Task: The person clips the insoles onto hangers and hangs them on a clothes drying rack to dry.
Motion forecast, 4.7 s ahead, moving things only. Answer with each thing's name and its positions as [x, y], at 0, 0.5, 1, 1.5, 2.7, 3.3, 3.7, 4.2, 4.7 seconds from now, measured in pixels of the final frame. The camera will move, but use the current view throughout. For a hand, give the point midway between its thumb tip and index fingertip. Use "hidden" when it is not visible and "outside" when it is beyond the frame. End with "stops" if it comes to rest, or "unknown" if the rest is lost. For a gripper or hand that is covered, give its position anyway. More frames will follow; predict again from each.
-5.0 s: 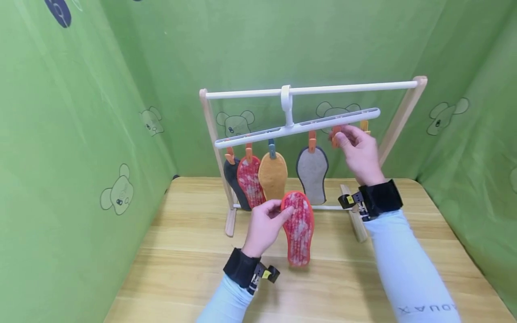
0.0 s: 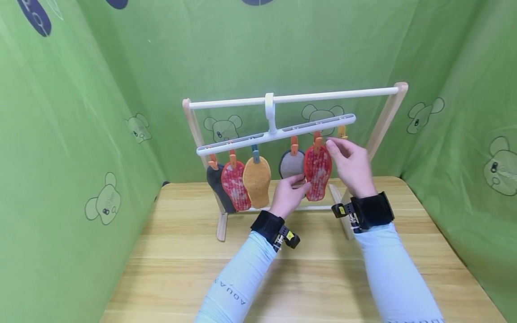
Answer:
red patterned insole: [317, 172] [308, 166] stops
red patterned insole: [391, 232] [391, 232] [391, 232] [391, 232] [368, 298] [357, 305] [344, 309] [318, 294] [291, 284]
left hand: [319, 179] [303, 196] [268, 222] [248, 237] [241, 261] [236, 261] [234, 261] [229, 256] [232, 254]
right hand: [339, 141] [361, 164] [396, 212] [409, 246] [405, 275] [401, 290] [405, 294] [384, 290] [364, 289]

